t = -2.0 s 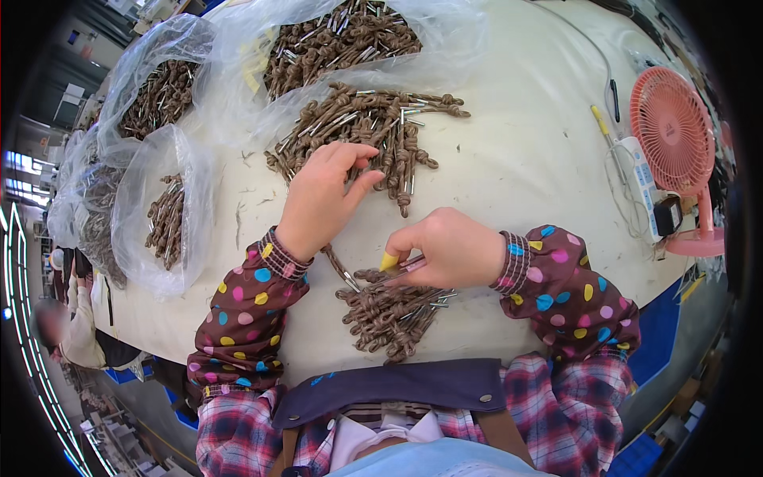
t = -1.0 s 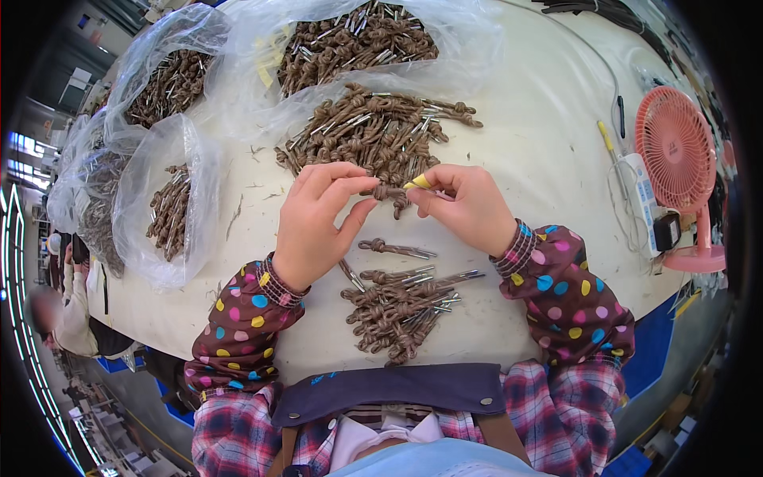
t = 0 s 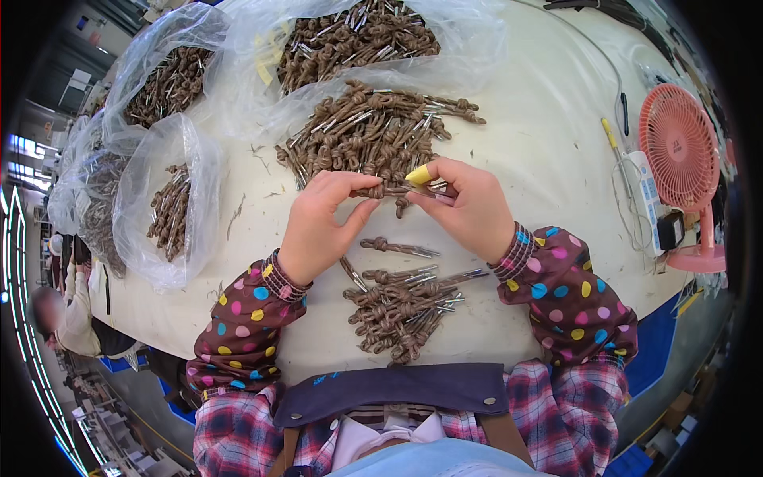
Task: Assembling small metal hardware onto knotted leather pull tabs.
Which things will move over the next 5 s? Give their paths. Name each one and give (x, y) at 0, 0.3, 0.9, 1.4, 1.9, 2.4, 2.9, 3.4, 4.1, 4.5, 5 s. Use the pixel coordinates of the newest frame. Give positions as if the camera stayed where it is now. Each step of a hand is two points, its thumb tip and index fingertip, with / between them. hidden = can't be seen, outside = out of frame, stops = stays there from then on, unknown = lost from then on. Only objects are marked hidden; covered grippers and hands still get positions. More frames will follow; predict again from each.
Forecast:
small metal thread snips: (432, 193) (421, 203) (403, 201) (399, 206) (432, 182) (427, 192) (429, 194) (429, 194) (399, 198) (398, 203) (426, 197)
knotted brown pull tab: (386, 191) (390, 196) (381, 205) (383, 210) (386, 202) (390, 198) (391, 197) (388, 194) (385, 201) (387, 203) (392, 197)
left hand: (373, 204)/(373, 180) (374, 201)/(377, 191) (373, 196)/(373, 197) (377, 199)/(375, 199) (381, 208)/(376, 188) (376, 203)/(375, 192) (378, 205)/(381, 185) (372, 199)/(369, 189) (375, 199)/(374, 191) (377, 202)/(377, 194) (367, 196)/(364, 190)
right hand: (414, 201)/(417, 181) (413, 207)/(413, 188) (404, 212)/(426, 193) (401, 216)/(423, 205) (407, 202)/(415, 192) (405, 205)/(417, 194) (408, 201)/(419, 191) (401, 203)/(413, 188) (405, 212)/(425, 196) stops

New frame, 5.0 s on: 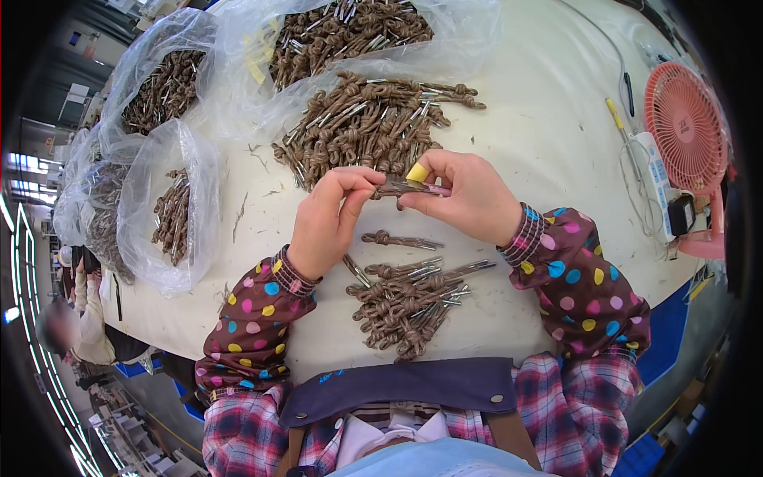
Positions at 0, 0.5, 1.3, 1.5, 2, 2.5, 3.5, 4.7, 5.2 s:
small metal thread snips: (427, 187) (451, 177) (458, 181) (456, 181) (449, 189) (449, 221) (415, 196) (399, 193) (423, 175)
knotted brown pull tab: (391, 188) (410, 181) (415, 189) (414, 189) (407, 191) (415, 244) (433, 266) stops
left hand: (366, 189)/(362, 183) (397, 203)/(386, 179) (398, 201)/(401, 175) (397, 199)/(400, 175) (386, 185)/(386, 193) (394, 195)/(389, 176) (374, 194)/(373, 181) (374, 189)/(368, 191) (370, 188)/(368, 184)
right hand: (407, 205)/(420, 185) (433, 195)/(442, 180) (435, 202)/(441, 187) (434, 201)/(439, 187) (431, 192)/(444, 187) (442, 232)/(451, 223) (415, 194)/(410, 177) (397, 202)/(422, 190) (405, 185)/(426, 172)

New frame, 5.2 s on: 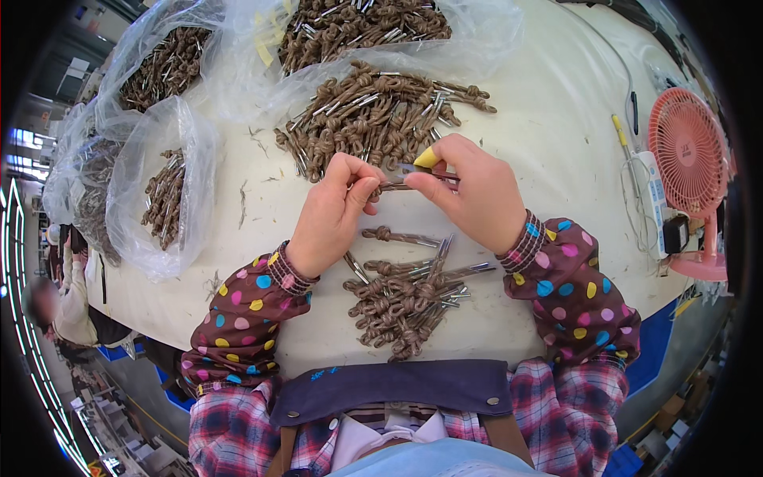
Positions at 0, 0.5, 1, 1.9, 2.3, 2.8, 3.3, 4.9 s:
small metal thread snips: (429, 173) (434, 183) (426, 196) (401, 189) (414, 235) (455, 161) (424, 188) (432, 173)
knotted brown pull tab: (389, 187) (398, 190) (392, 190) (386, 193) (384, 235) hidden hidden hidden
knotted brown pull tab: hidden hidden hidden hidden hidden (393, 158) (386, 183) (395, 187)
left hand: (374, 182)/(371, 178) (384, 197)/(384, 183) (377, 185)/(375, 180) (375, 183)/(373, 181) (364, 163)/(359, 153) (384, 170)/(384, 154) (374, 191)/(378, 176) (378, 182)/(381, 175)
right hand: (411, 182)/(432, 170) (412, 186)/(425, 179) (411, 197)/(420, 176) (404, 199)/(429, 182) (408, 245)/(422, 219) (436, 169)/(445, 152) (420, 190)/(428, 175) (418, 180)/(433, 172)

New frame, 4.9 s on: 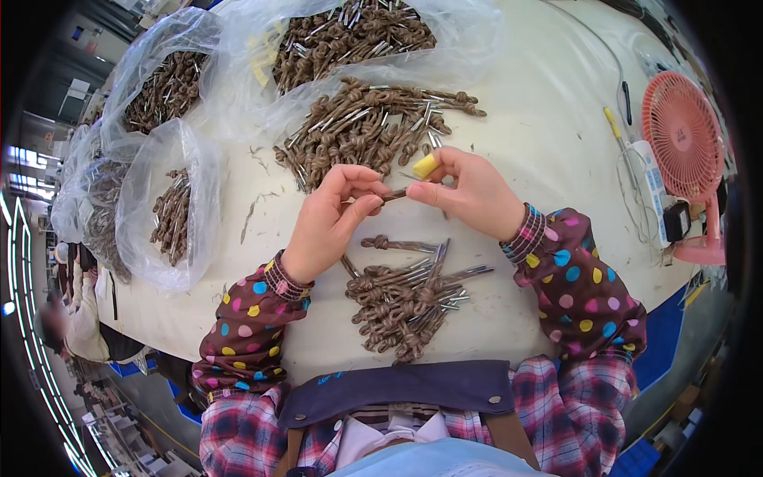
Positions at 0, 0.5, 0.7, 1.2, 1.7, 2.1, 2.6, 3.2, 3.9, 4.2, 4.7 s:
small metal thread snips: (427, 180) (421, 196) (413, 205) (393, 208) (411, 205) (417, 194) (403, 197) (401, 201) (424, 189) (441, 175) (435, 188)
knotted brown pull tab: (391, 196) (391, 195) (377, 203) (377, 211) (371, 202) (389, 201) (381, 202) (386, 205) (383, 185) (396, 221) (402, 220)
left hand: (375, 192)/(377, 185) (375, 197)/(375, 188) (369, 192)/(372, 191) (374, 191)/(369, 191) (358, 175)/(362, 183) (374, 200)/(376, 188) (373, 196)/(372, 192) (377, 197)/(374, 194) (353, 183)/(359, 160) (360, 192)/(366, 181) (403, 252)/(396, 218)
right hand: (413, 187)/(428, 179) (408, 202)/(414, 191) (410, 208)/(416, 185) (401, 218)/(422, 204) (397, 215)/(414, 190) (407, 204)/(422, 184) (401, 209)/(426, 193) (401, 211)/(425, 194) (418, 197)/(429, 180) (426, 194)/(449, 165) (448, 192)/(446, 165)

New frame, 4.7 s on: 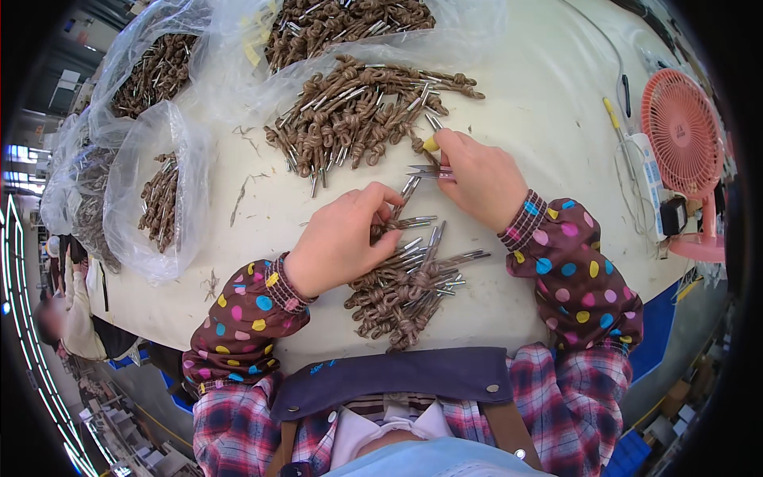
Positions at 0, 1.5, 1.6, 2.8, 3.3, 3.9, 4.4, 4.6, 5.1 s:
small metal thread snips: (432, 172) (430, 172) (428, 172) (394, 184) (394, 182) (425, 166) (414, 179) (416, 190) (413, 183)
knotted brown pull tab: (398, 203) (396, 225) stops
knotted brown pull tab: (396, 225) (382, 236) stops
left hand: (398, 236)/(391, 201) (375, 191)/(379, 168) (372, 191)/(377, 169) (372, 177)/(371, 183) (373, 177)/(372, 181) (376, 188)/(375, 163) (374, 187)/(378, 171) (374, 183)/(379, 175) (365, 174)/(370, 177)
right hand: (445, 176)/(444, 148) (409, 180)/(413, 173) (409, 182)/(414, 173) (397, 194)/(423, 184) (400, 190)/(425, 178) (408, 181)/(420, 166) (406, 190)/(413, 173) (410, 191)/(417, 175) (404, 192)/(423, 169)

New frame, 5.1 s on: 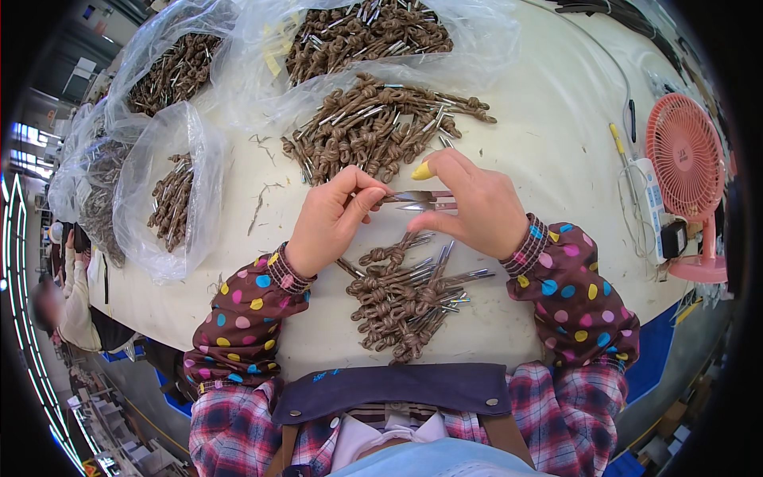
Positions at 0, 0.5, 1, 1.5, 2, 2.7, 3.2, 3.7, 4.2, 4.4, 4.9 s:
small metal thread snips: (423, 200) (405, 198) (402, 200) (420, 198) (417, 228) (435, 191) (430, 189) (428, 190) (407, 191) stops
knotted brown pull tab: (384, 199) (386, 202) (387, 204) (389, 196) (386, 228) (386, 264) stops
knotted brown pull tab: hidden hidden hidden hidden (360, 181) (393, 193) (400, 188) (391, 195) stops
left hand: (377, 190)/(382, 193) (381, 189)/(386, 193) (384, 191)/(386, 194) (376, 184)/(379, 185) (357, 180)/(355, 168) (370, 200)/(372, 196) (391, 197)/(394, 177) (384, 185)/(383, 186) stops
right hand: (415, 209)/(434, 188) (406, 208)/(430, 198) (404, 208)/(429, 197) (409, 207)/(426, 190) (413, 232)/(415, 215) (429, 192)/(420, 166) (417, 195)/(421, 187) (410, 201)/(415, 195) (409, 200)/(435, 192) stops

